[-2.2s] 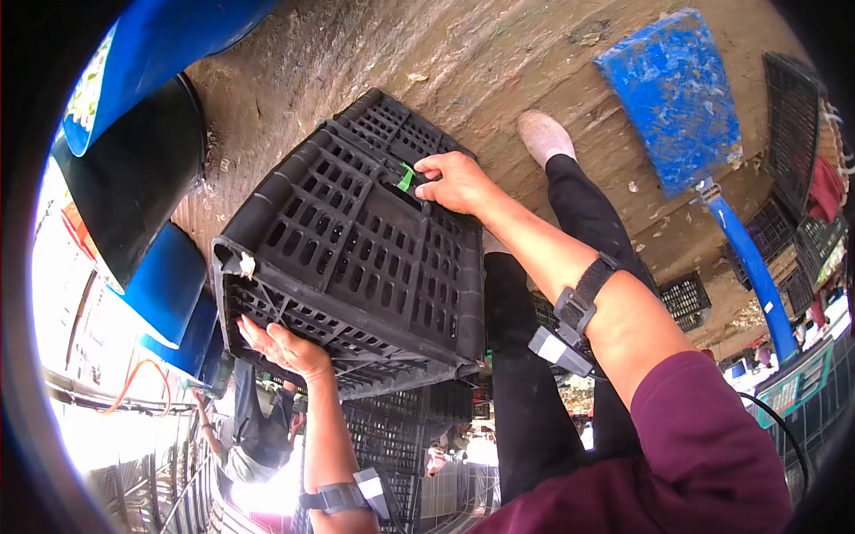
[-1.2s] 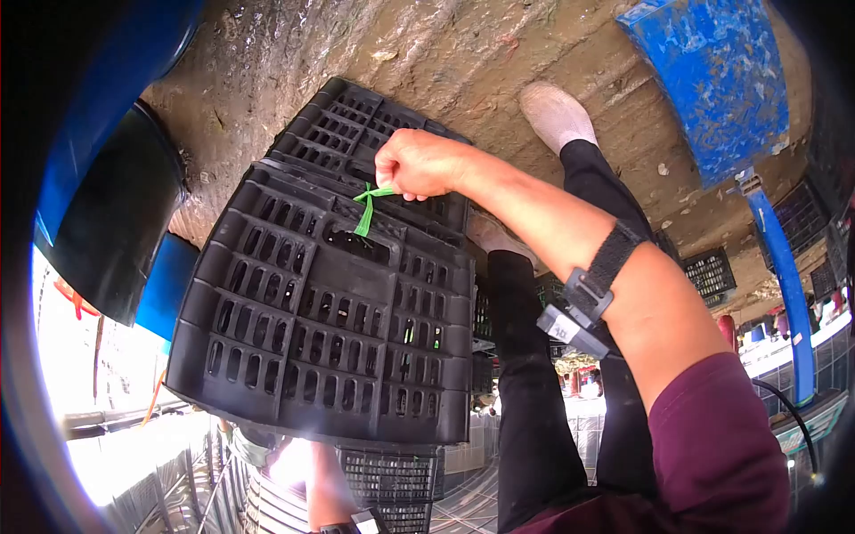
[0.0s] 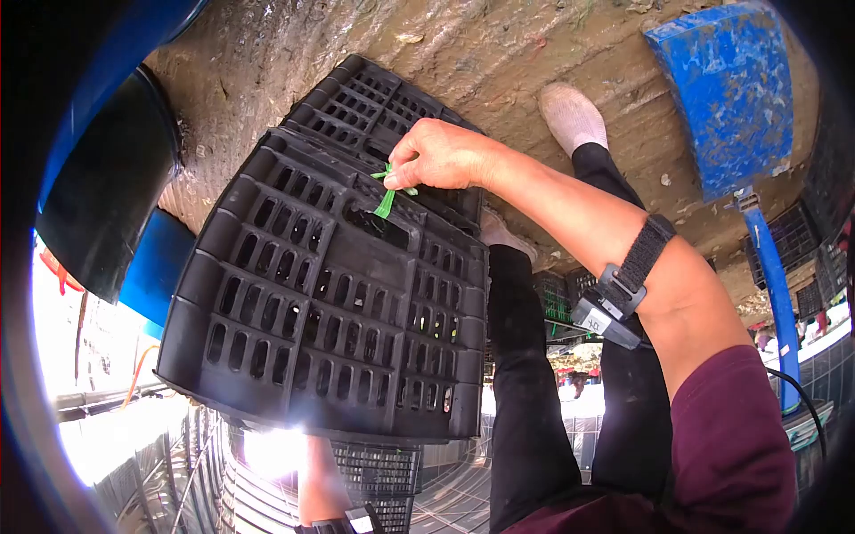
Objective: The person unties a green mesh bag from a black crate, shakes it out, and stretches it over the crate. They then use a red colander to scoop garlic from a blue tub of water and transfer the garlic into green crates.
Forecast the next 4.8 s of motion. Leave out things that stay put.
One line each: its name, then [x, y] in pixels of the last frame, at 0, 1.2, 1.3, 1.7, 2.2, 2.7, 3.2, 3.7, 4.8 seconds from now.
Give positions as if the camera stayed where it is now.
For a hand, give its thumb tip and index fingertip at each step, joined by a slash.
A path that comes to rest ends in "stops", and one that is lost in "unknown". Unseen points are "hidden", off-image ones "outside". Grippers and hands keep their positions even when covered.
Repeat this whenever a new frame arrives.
black plastic crate: [331, 294] [342, 280] [346, 282] [352, 294] [334, 295] [345, 434] [359, 414] [311, 269] outside
green plastic tie strip: [389, 195] [415, 197] [403, 206] [419, 191] [543, 353] [443, 477] [509, 399] hidden hidden
left hand: [288, 386]/[260, 381] [258, 383]/[225, 367] [252, 381]/[221, 368] [248, 382]/[220, 366] [245, 375]/[215, 368] [362, 493]/[327, 488] [513, 411]/[511, 413] [496, 379]/[491, 372] outside
right hand: [390, 186]/[408, 183] [505, 248]/[511, 253] [474, 222]/[478, 229] [459, 165]/[461, 171] [688, 441]/[677, 451] [454, 498]/[458, 495] [469, 440]/[471, 431] [413, 451]/[423, 406] outside

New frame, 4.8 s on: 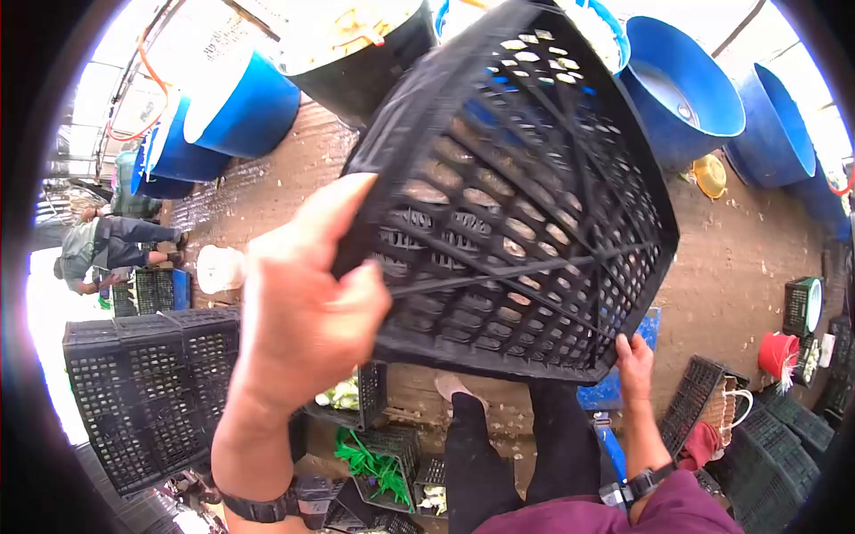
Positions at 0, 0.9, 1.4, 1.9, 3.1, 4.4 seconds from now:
black plastic crate: [514, 214] [621, 301] [593, 223] stops
black plastic crate: hidden [445, 246] [392, 265] [383, 309] [422, 309] [448, 283]
left hand: [360, 269]/[376, 185] [589, 334]/[605, 310] [387, 305]/[388, 310] [406, 360]/[406, 348] [419, 385]/[414, 385] [356, 438]/[348, 438]
right hand: [619, 337]/[617, 348] [674, 269]/[678, 273] [562, 261]/[562, 255] [408, 273]/[416, 254] [448, 395]/[449, 388] [382, 416]/[384, 411]

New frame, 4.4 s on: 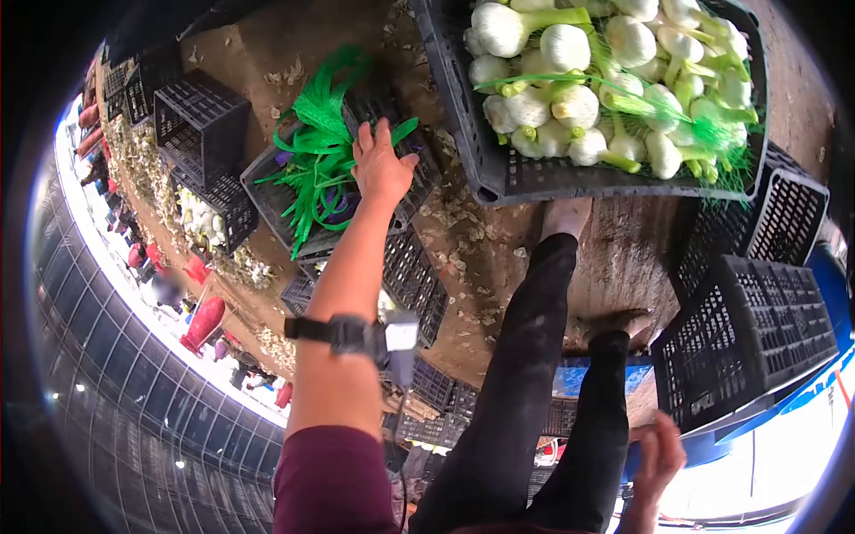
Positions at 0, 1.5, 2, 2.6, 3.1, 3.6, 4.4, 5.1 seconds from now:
bundle of green mesh bags: [325, 147] [423, 213] [337, 209] [341, 174] stops
green mesh bag: hidden [594, 501] [615, 452] [767, 416] hidden outside outside outside
left hand: [397, 140]/[381, 124] [499, 258]/[459, 248] [301, 299]/[289, 291] [415, 332]/[405, 296] unknown
right hand: [659, 432]/[662, 418] outside unknown

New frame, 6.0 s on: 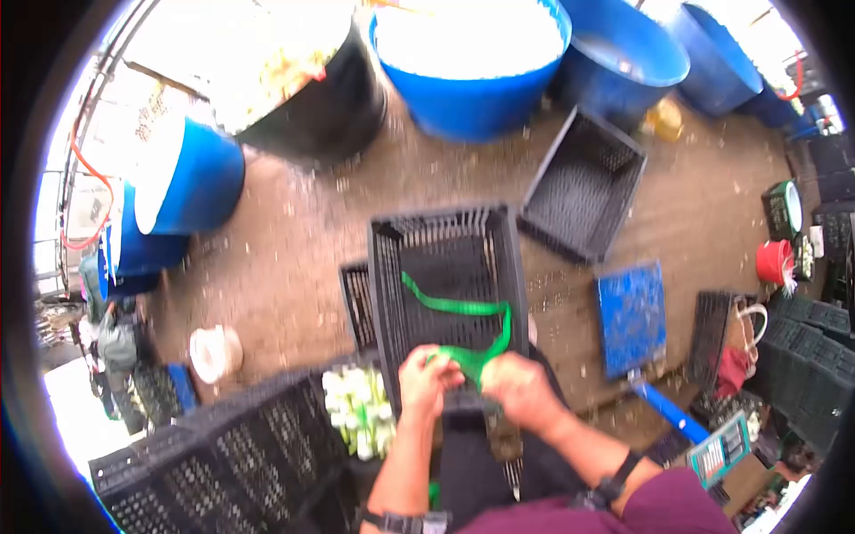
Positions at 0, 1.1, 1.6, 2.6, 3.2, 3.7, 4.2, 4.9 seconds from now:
green mesh bag: [474, 350] [458, 352] [455, 343] [469, 305] [465, 354] [466, 331] [460, 300] [445, 231]
left hand: [445, 357]/[441, 350] [446, 370]/[431, 351] [389, 336]/[392, 344] [403, 339]/[448, 344] [457, 347]/[451, 342] [421, 342]/[418, 346] [340, 294]/[345, 300] [337, 208]/[343, 234]
right hand: [488, 384]/[491, 383] [492, 332]/[487, 326] [511, 331]/[510, 331] [505, 299]/[503, 303] [489, 351]/[487, 346] [519, 304]/[516, 311] [584, 243]/[577, 257] [555, 190]/[563, 205]

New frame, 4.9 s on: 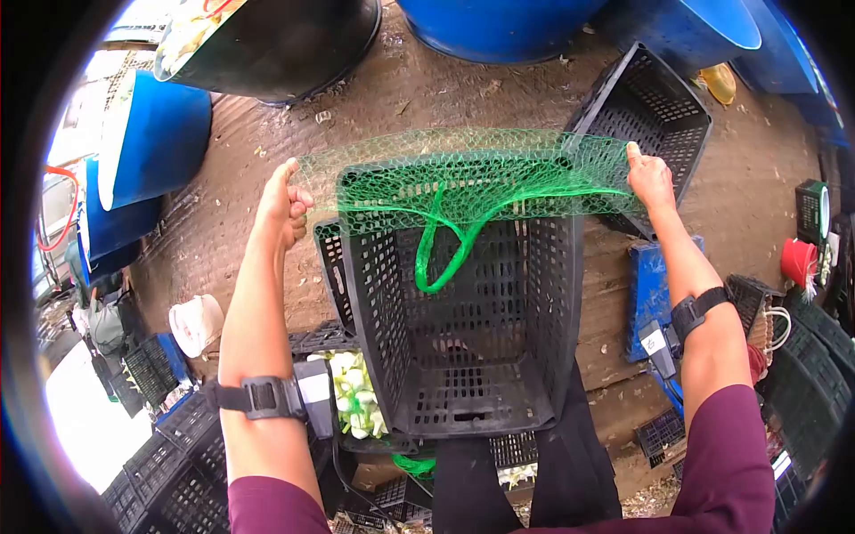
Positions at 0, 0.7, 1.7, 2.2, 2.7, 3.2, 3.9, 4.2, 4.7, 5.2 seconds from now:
black plastic crate: [461, 300] [461, 300] [461, 300] [461, 300] [461, 300] [461, 300] [461, 300] [469, 322] [484, 329] [486, 285]
green mesh bag: [465, 194] [474, 269] [447, 319] [433, 310] [438, 312] [468, 288] [490, 300] [497, 286] [511, 310] [511, 279]
left hand: [293, 160]/[303, 201] [345, 348]/[341, 349] [377, 449]/[391, 453] [457, 473]/[450, 473] [446, 455]/[460, 466] [407, 462]/[428, 469] [368, 435]/[384, 442] [368, 417]/[383, 427] [369, 392]/[382, 384] [395, 390]/[406, 384]
right hand: [628, 146]/[632, 168] [633, 341]/[630, 351] [575, 363]/[576, 337] [439, 305]/[428, 246] [363, 365]/[386, 270] [543, 138]/[536, 146] [610, 270]/[608, 260] [516, 426]/[500, 410] [546, 435]/[529, 423] [548, 362]/[559, 341]

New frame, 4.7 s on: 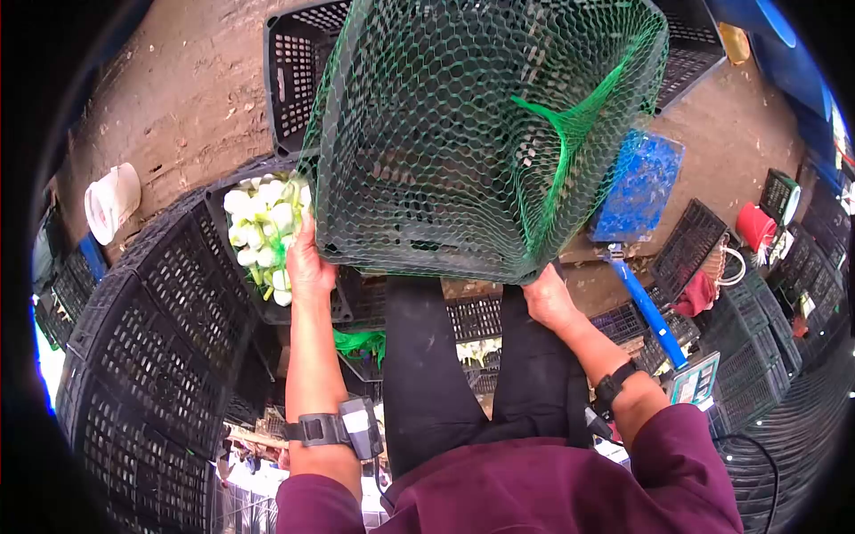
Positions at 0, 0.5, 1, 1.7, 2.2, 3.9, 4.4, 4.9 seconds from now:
black plastic crate: [474, 133] [485, 90] outside [239, 1] stops
black plastic crate: [301, 80] [301, 80] [301, 80] [301, 80] [301, 80] [301, 80] [387, 81] [458, 64]
green mesh bag: [494, 133] [506, 95] outside outside stops
green mesh bag: hidden hidden hidden hidden hidden [542, 164] [616, 167] [662, 200]
left hand: [304, 215]/[322, 205] [337, 217]/[353, 210] [314, 278]/[318, 275] [412, 360]/[415, 357] [401, 362]/[402, 361] [342, 396]/[352, 384] [407, 117]/[390, 136] [411, 141]/[386, 124]
right hand: [530, 290]/[513, 271] [558, 184]/[568, 164] outside [329, 109]/[335, 111] [466, 235]/[470, 239] [630, 201]/[629, 217] [652, 212]/[637, 213] [720, 244]/[707, 242]

